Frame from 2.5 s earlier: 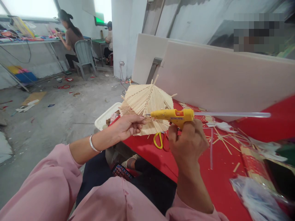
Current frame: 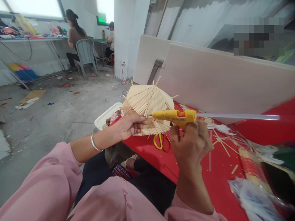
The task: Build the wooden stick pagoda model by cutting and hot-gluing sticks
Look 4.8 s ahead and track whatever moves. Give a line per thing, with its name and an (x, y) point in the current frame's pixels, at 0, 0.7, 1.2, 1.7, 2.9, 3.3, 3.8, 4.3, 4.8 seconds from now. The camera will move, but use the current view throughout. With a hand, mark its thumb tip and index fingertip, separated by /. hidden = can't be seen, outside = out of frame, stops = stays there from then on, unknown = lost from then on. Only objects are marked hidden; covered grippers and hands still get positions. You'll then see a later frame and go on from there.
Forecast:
yellow hot glue gun: (180, 117) (197, 171) stops
short wooden stick piece: (146, 118) hidden hidden hidden (140, 118) (167, 158) (187, 151) (182, 140) hidden
left hand: (144, 119)/(144, 119) (134, 135)/(133, 137) (152, 153)/(145, 153) (145, 165)/(142, 168) (143, 120)/(139, 122) (171, 159)/(164, 163) (185, 151)/(183, 155) (180, 139)/(176, 142) (177, 139)/(177, 140)
right hand: (177, 125)/(179, 122) (193, 177)/(197, 178) (171, 133)/(171, 131) unknown

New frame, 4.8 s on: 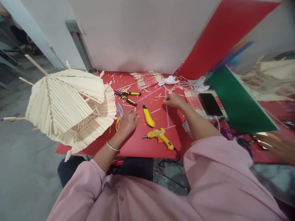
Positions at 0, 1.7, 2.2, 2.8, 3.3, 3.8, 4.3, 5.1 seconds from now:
yellow hot glue gun: (159, 135) (161, 128) (167, 124) (121, 104) (95, 95) (93, 95) (99, 95) (94, 98)
short wooden stick piece: hidden (47, 150) (63, 136) (68, 132) (62, 130) (61, 133) (63, 132) (64, 131)
left hand: (136, 116)/(137, 116) (51, 153)/(54, 158) (66, 132)/(58, 140) (70, 130)/(59, 137) (69, 133)/(60, 139) (65, 135)/(60, 140) (68, 132)/(59, 140) (67, 133)/(58, 140)
right hand: (165, 102)/(165, 103) (164, 137)/(167, 135) (165, 135)/(166, 134) (105, 132)/(119, 127) (84, 113)/(89, 97) (84, 112)/(83, 99) (89, 113)/(90, 100) (84, 115)/(85, 103)

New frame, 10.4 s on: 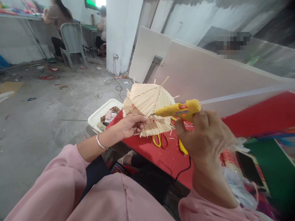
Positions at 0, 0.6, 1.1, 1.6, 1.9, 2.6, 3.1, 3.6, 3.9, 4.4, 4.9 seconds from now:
yellow hot glue gun: (183, 110) (185, 108) (184, 108) (184, 108) (186, 108) (201, 133) (192, 165) stops
left hand: (148, 119)/(144, 121) (148, 119)/(144, 121) (147, 120)/(143, 121) (148, 120)/(143, 121) (147, 120)/(143, 121) (135, 133)/(134, 131) (170, 162)/(174, 158) (178, 178)/(178, 182) (181, 157)/(188, 151) (181, 129)/(182, 128) (180, 132)/(180, 130)
right hand: (181, 116)/(187, 113) (183, 115)/(189, 111) (181, 115)/(189, 110) (181, 115)/(189, 111) (183, 115)/(192, 112) (190, 138)/(201, 136) (192, 167)/(197, 165) (175, 158)/(165, 157) (200, 159)/(193, 169) (201, 149)/(195, 147) (192, 122)/(192, 122)

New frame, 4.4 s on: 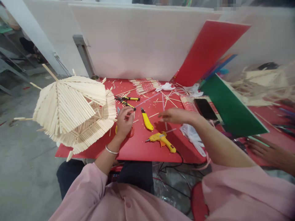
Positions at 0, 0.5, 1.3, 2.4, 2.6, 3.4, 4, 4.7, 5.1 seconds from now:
short wooden stick piece: hidden hidden hidden (108, 139) (106, 145) (117, 153) (128, 147) (99, 171) (61, 169)
left hand: (133, 113)/(134, 111) (135, 116)/(135, 113) (138, 117)/(136, 114) (106, 144)/(111, 144) (105, 147)/(109, 149) (117, 156)/(117, 159) (113, 156)/(111, 170) (95, 180)/(102, 173) (56, 179)/(70, 169)
right hand: (161, 119)/(158, 120) (152, 94)/(153, 93) (147, 94)/(147, 95) (114, 140)/(116, 136) (107, 145)/(107, 141) (116, 150)/(118, 147) (127, 145)/(126, 145) (99, 166)/(97, 167) (71, 171)/(48, 167)

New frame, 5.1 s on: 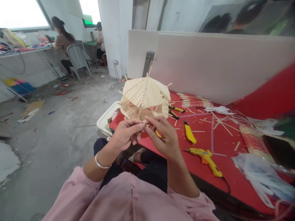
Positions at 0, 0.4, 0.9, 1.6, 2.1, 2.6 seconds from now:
short wooden stick piece: (145, 123) (148, 123) (165, 145) (186, 127) (179, 123) hidden
left hand: (148, 124)/(145, 127) (147, 123)/(143, 126) (168, 145)/(162, 149) (188, 128)/(182, 129) (178, 122)/(177, 125) (180, 120)/(178, 116)
right hand: (146, 128)/(142, 117) (150, 127)/(148, 119) (168, 145)/(165, 141) (200, 146)/(192, 145) (206, 125)/(203, 126) (203, 110)/(201, 110)

